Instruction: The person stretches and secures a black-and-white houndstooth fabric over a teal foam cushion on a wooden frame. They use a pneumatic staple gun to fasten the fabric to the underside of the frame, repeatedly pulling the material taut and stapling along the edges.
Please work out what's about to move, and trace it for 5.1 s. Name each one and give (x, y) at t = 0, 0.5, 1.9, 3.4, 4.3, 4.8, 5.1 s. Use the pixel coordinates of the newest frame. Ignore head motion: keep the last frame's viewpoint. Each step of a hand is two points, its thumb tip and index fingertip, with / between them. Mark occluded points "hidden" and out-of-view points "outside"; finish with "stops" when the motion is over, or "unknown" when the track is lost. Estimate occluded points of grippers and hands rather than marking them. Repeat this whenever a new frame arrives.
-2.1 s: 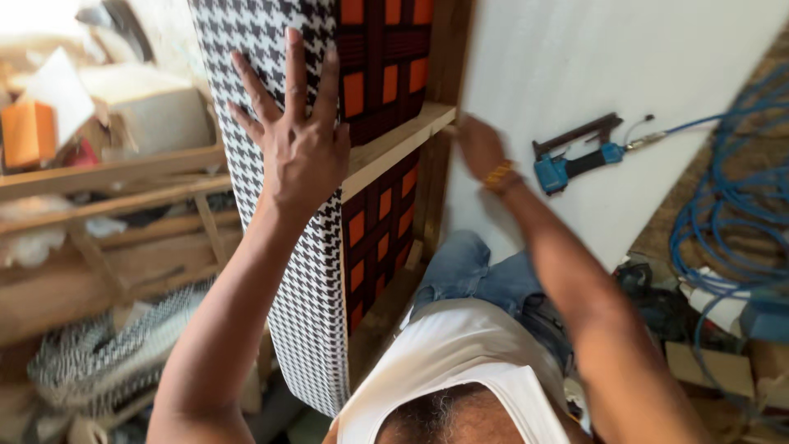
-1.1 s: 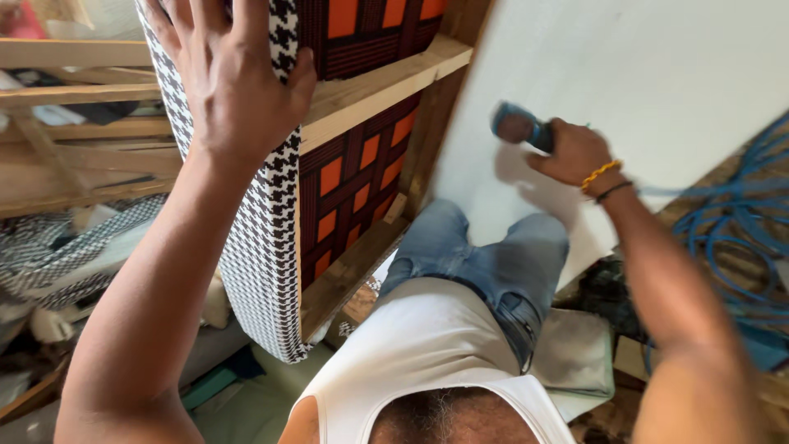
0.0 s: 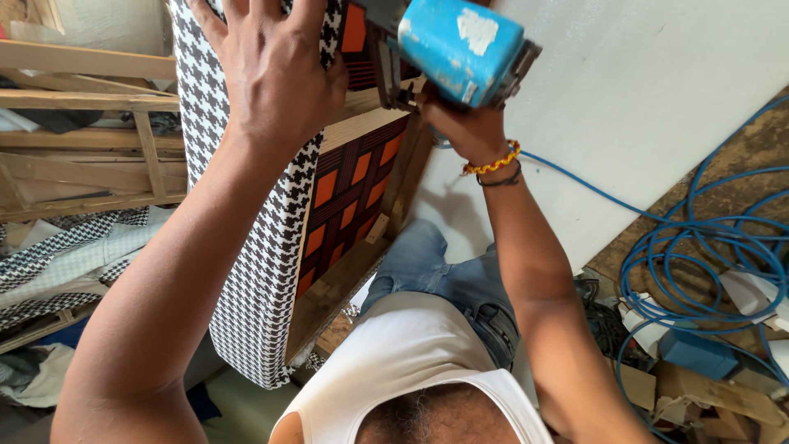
blue pneumatic staple gun: (450, 55) (427, 92) (543, 188) stops
wooden frame covered in houndstooth fabric: (302, 179) (304, 184) (409, 80) (453, 118) (425, 131) (380, 134) (376, 162)
left hand: (321, 68)/outside (321, 57)/outside outside outside outside outside (437, 59)/outside
right hand: (422, 102)/(421, 91) (412, 131)/(415, 110) outside outside outside outside (507, 2)/(483, 22)

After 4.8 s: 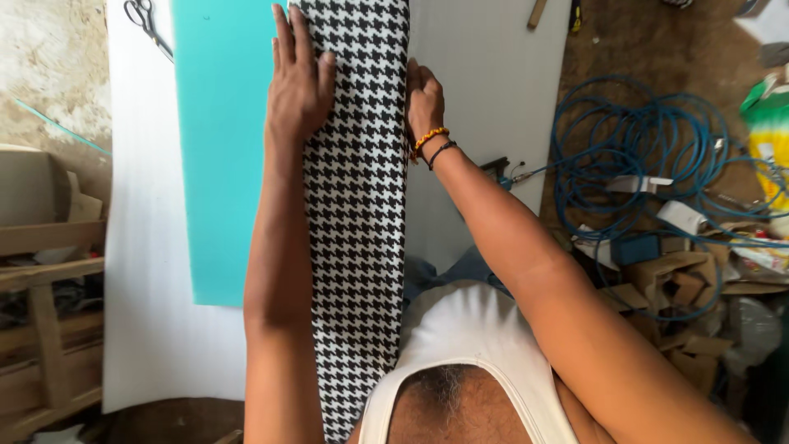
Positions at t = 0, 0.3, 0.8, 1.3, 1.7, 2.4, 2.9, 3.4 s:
blue pneumatic staple gun: (498, 174) (498, 174) (498, 174) (498, 174) (472, 197) (463, 210) (444, 94) (441, 102)
wooden frame covered in houndstooth fabric: (355, 185) (364, 204) (339, 183) (324, 203) (334, 196) (352, 210) (350, 214) (348, 224)
left hand: (332, 44)/(297, 1) (408, 84)/(387, 33) (298, 13)/outside (362, 93)/(369, 52) (341, 127)/(353, 84) (338, 156)/(321, 98) (343, 152)/(331, 93) (348, 154)/(339, 98)
right hand: (411, 54)/(400, 77) (417, 68)/(403, 87) (391, 68)/(378, 84) (360, 91)/(350, 99) (451, 205)/(454, 199) (470, 232)/(468, 223) (413, 160)/(409, 148) (409, 165)/(403, 156)

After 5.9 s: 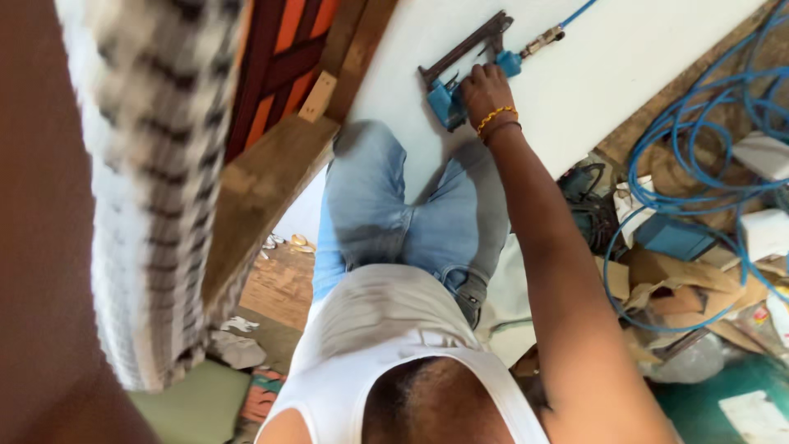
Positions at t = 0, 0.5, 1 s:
blue pneumatic staple gun: (466, 74) (486, 67) (486, 67)
right hand: (470, 93)/(467, 87) (640, 33)/(642, 2) unknown

